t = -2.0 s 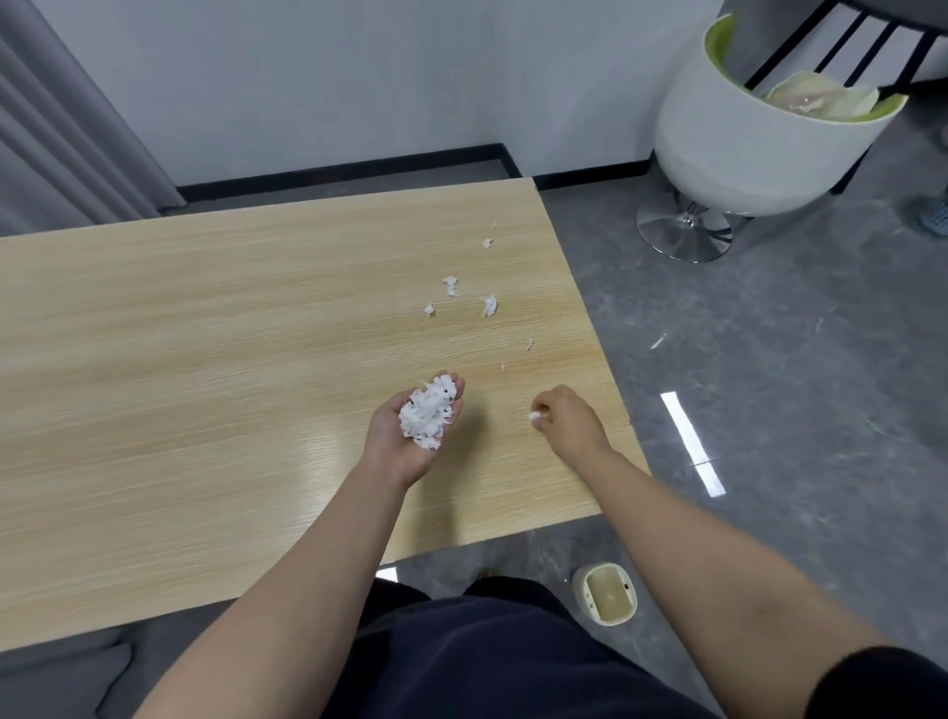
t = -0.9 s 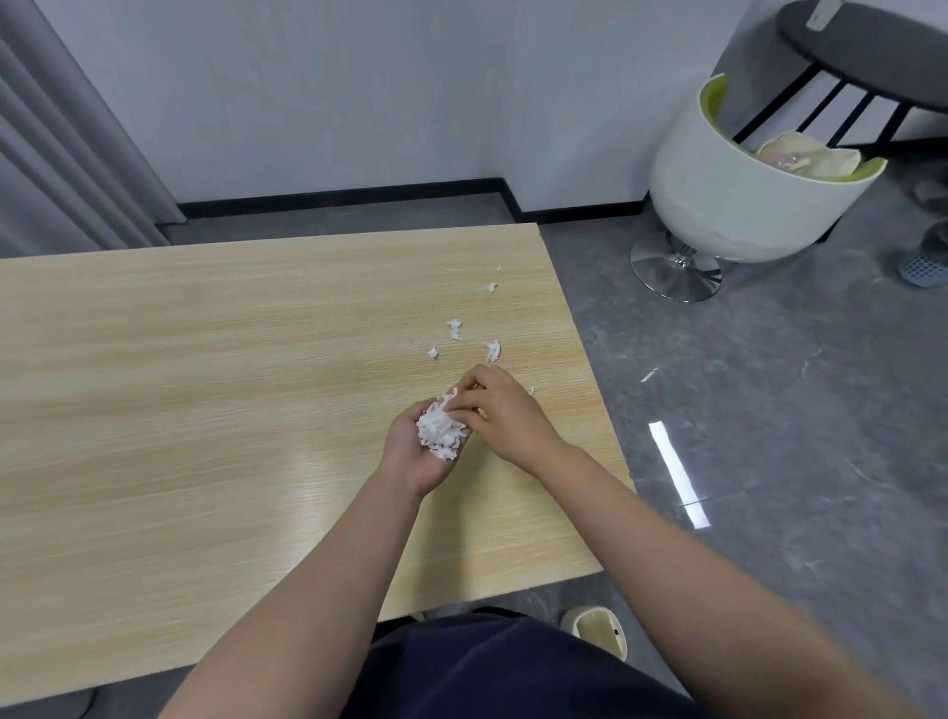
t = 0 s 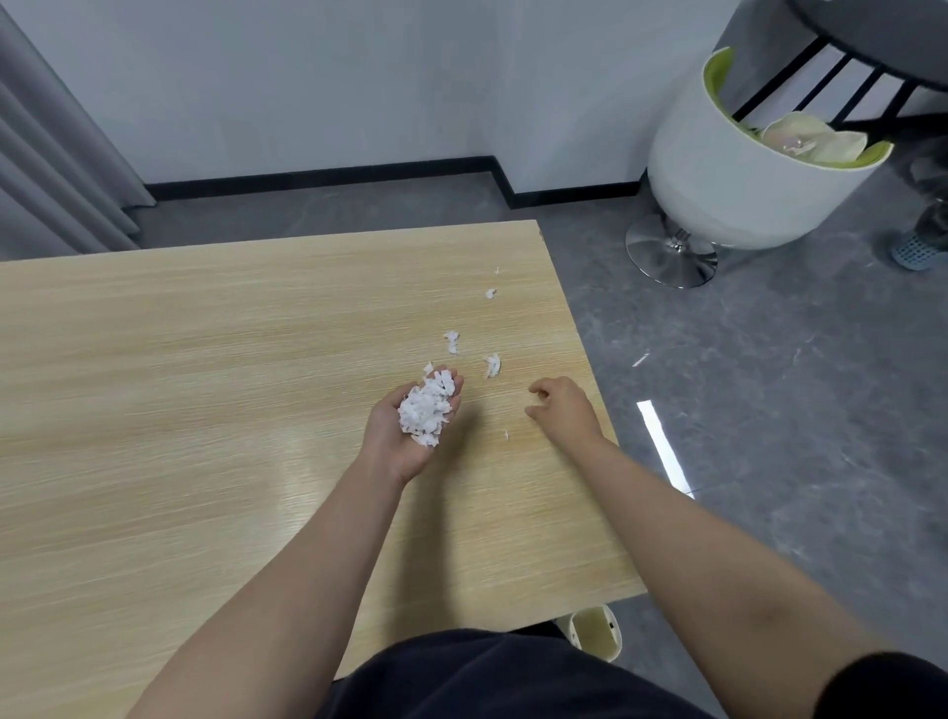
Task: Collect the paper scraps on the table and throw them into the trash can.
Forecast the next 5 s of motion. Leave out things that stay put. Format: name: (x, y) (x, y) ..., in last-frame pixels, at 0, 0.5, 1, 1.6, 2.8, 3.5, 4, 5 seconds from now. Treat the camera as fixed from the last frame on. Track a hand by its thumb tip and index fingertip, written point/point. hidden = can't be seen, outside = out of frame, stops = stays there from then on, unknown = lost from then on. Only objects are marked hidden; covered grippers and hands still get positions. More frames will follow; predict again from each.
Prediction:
pile of white paper scraps: (427, 408) (416, 402) (389, 411) (387, 421) (382, 405) (360, 381) (370, 376) (401, 375)
left hand: (424, 387)/(451, 374) (415, 383)/(440, 369) (397, 395)/(412, 376) (392, 397)/(410, 385) (378, 390)/(402, 372) (357, 367)/(381, 347) (373, 362)/(395, 344) (399, 359)/(424, 340)
right hand: (528, 405)/(531, 386) (537, 410)/(529, 410) (510, 436)/(503, 431) (489, 418)/(489, 424) (466, 358)/(461, 355) (429, 369)/(430, 365) (375, 388)/(369, 389) (483, 370)/(492, 357)

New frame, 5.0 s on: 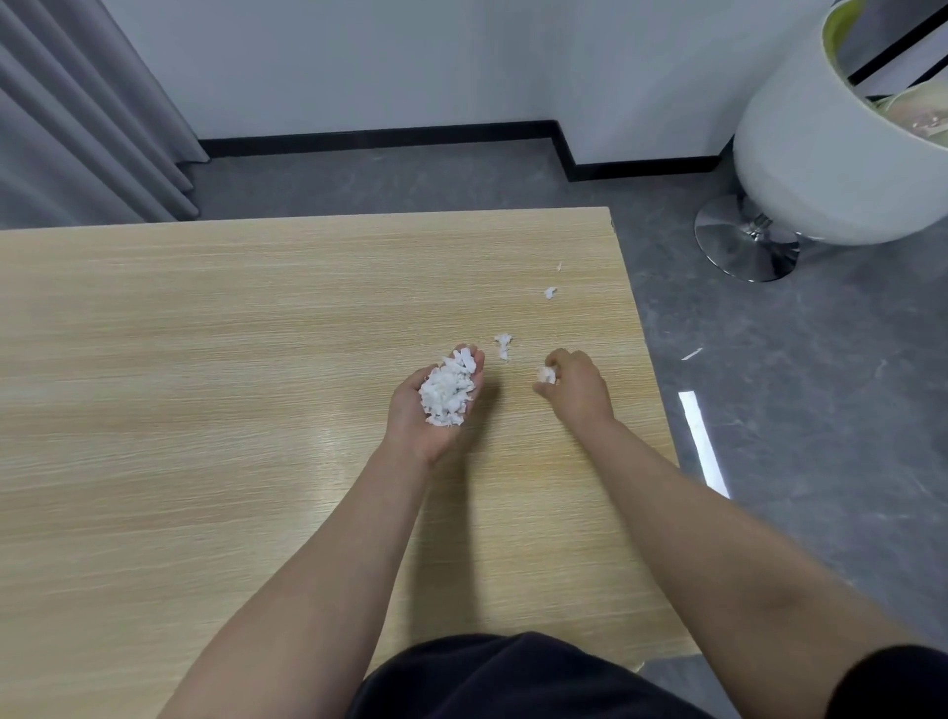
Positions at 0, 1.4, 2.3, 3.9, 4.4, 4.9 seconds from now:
pile of white paper scraps: (447, 388) (445, 385) (440, 368) hidden (451, 373) (434, 379)
elongated white paper scrap: (504, 344) (504, 344) (542, 305) hidden hidden hidden
left hand: (446, 369)/(476, 353) (443, 370)/(474, 353) (446, 349)/(470, 337) unknown
right hand: (536, 381)/(547, 366) (515, 328)/(508, 318) (554, 305)/(544, 300) (444, 350)/(437, 347) (508, 336)/(501, 332) (512, 363)/(512, 360)

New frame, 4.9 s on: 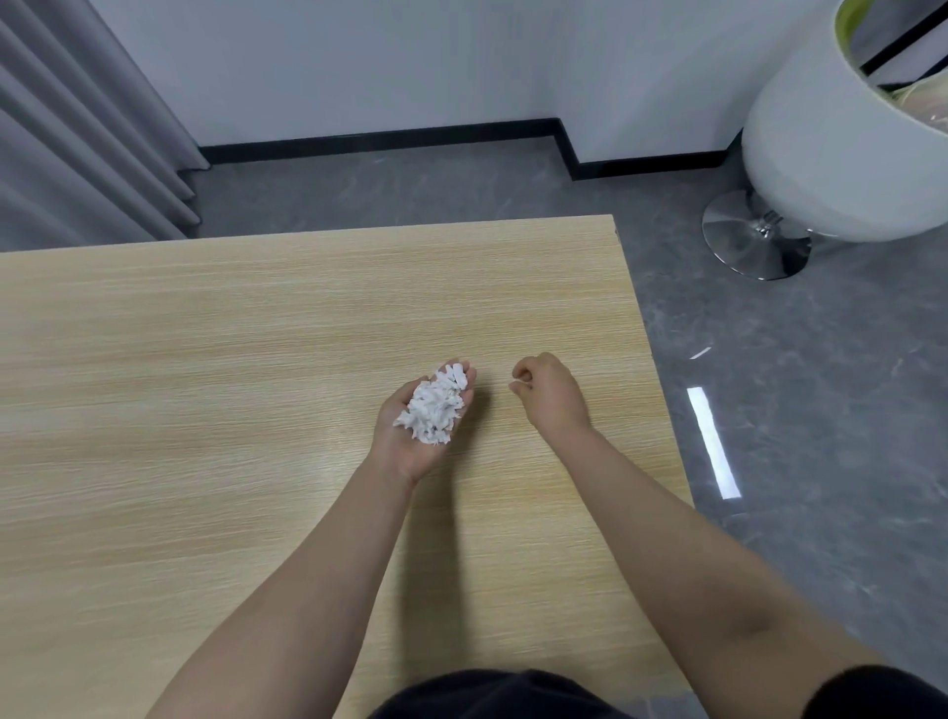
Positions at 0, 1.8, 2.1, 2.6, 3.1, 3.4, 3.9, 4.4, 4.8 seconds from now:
pile of white paper scraps: (432, 405) (509, 438) (584, 494) (791, 696) outside outside (697, 712) (638, 640) (628, 632)
left hand: (433, 387)/(465, 376) (507, 447)/(536, 432) (607, 525)/(637, 505) outside outside outside outside (654, 653)/(666, 679) (641, 642)/(647, 666)
right hand: (514, 382)/(514, 378) (558, 471)/(563, 421) (682, 565)/(686, 510) outside outside outside outside (658, 697)/(670, 684) (646, 684)/(657, 673)

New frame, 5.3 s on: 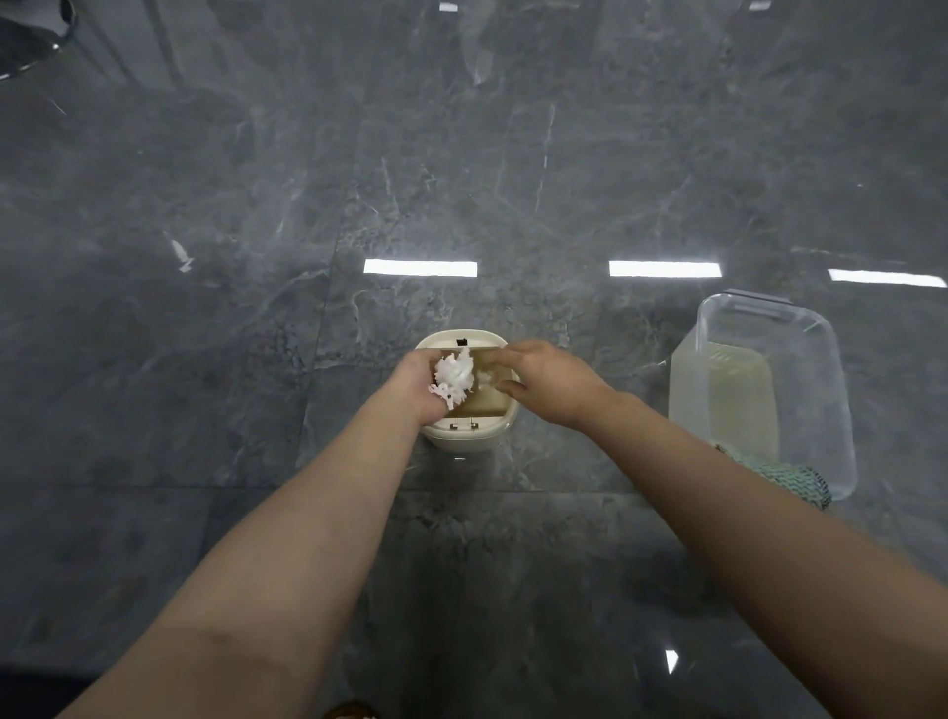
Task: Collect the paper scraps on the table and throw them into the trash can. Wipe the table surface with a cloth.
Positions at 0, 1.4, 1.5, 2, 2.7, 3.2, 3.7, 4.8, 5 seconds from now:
pile of white paper scraps: (452, 378) (467, 396) (467, 396) (467, 396) (467, 396) (467, 396) hidden hidden hidden
green knitted cloth: (785, 479) (785, 479) (785, 479) (784, 483) (746, 150) hidden hidden hidden hidden
left hand: (445, 360)/(471, 364) (699, 414)/(699, 425) (715, 440)/(701, 449) (719, 438)/(724, 441) (643, 188)/(638, 172) unknown
right hand: (497, 379)/(481, 355) (763, 426)/(762, 417) (763, 441)/(766, 432) (738, 421)/(737, 425) (701, 102)/(691, 115) unknown

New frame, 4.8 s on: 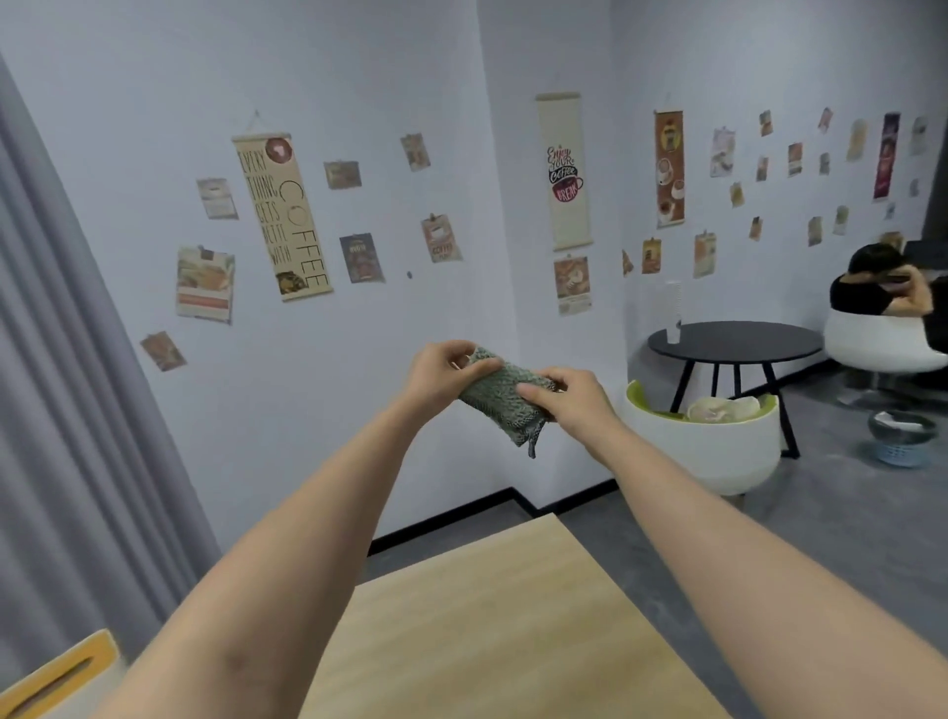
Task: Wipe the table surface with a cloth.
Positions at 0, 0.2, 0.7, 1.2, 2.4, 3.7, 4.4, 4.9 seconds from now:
green knitted cloth: (505, 397) (515, 396) (553, 412) (546, 497) (521, 557) (500, 546) (538, 541) (515, 561)
left hand: (499, 358)/(471, 378) (499, 361)/(487, 379) (534, 397)/(530, 396) (525, 498)/(520, 488) (494, 570)/(482, 555) stops
right hand: (514, 387)/(518, 379) (525, 381)/(528, 373) (566, 401)/(564, 389) (553, 485)/(549, 478) (521, 560)/(519, 556) (503, 548)/(497, 533) (537, 550)/(528, 532) (515, 569)/(506, 552)

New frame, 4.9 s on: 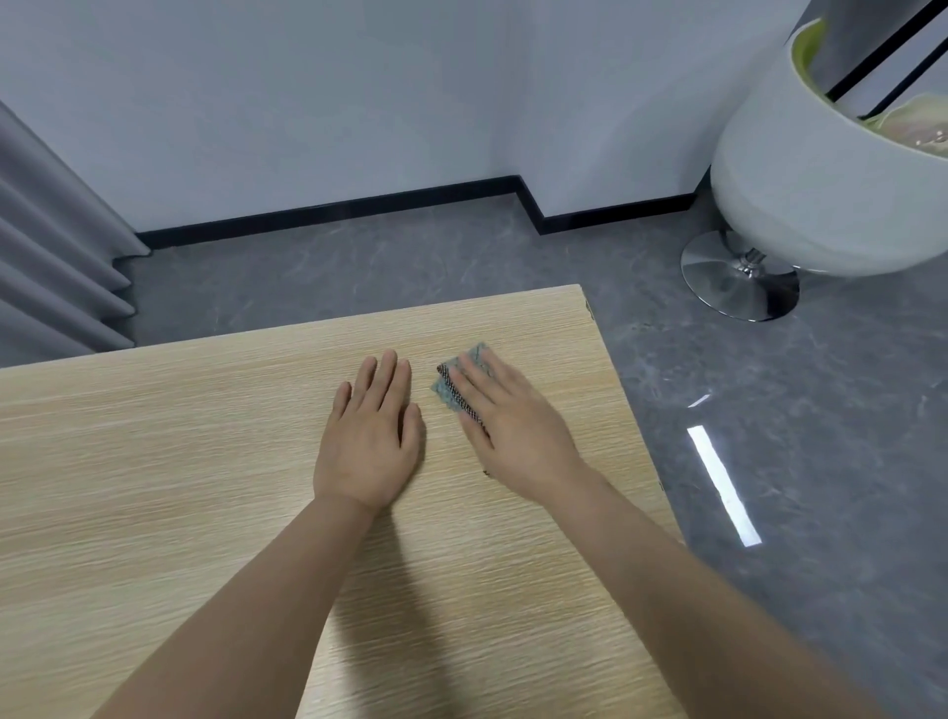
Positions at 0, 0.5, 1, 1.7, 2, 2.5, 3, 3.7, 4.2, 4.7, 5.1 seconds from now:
green knitted cloth: (467, 384) (471, 411) (468, 410) (562, 395) (547, 417) (607, 392) (590, 429) (623, 448) (610, 490) (547, 624) (598, 620)
left hand: (410, 402)/(401, 352) (410, 400)/(401, 352) (409, 399)/(399, 350) (407, 408)/(403, 364) (418, 463)/(418, 407) (427, 531)/(418, 464) (433, 565)/(423, 499) (455, 649)/(430, 563) (471, 691)/(432, 588) outside/(434, 611) outside/(435, 627)
right hand: (462, 406)/(454, 358) (466, 435)/(459, 386) (465, 435)/(459, 386) (562, 413)/(555, 366) (540, 439)/(550, 391) (609, 416)/(613, 369) (597, 452)/(589, 403) (635, 473)/(631, 419) (630, 522)/(609, 462) (588, 643)/(533, 597) (618, 662)/(598, 589)

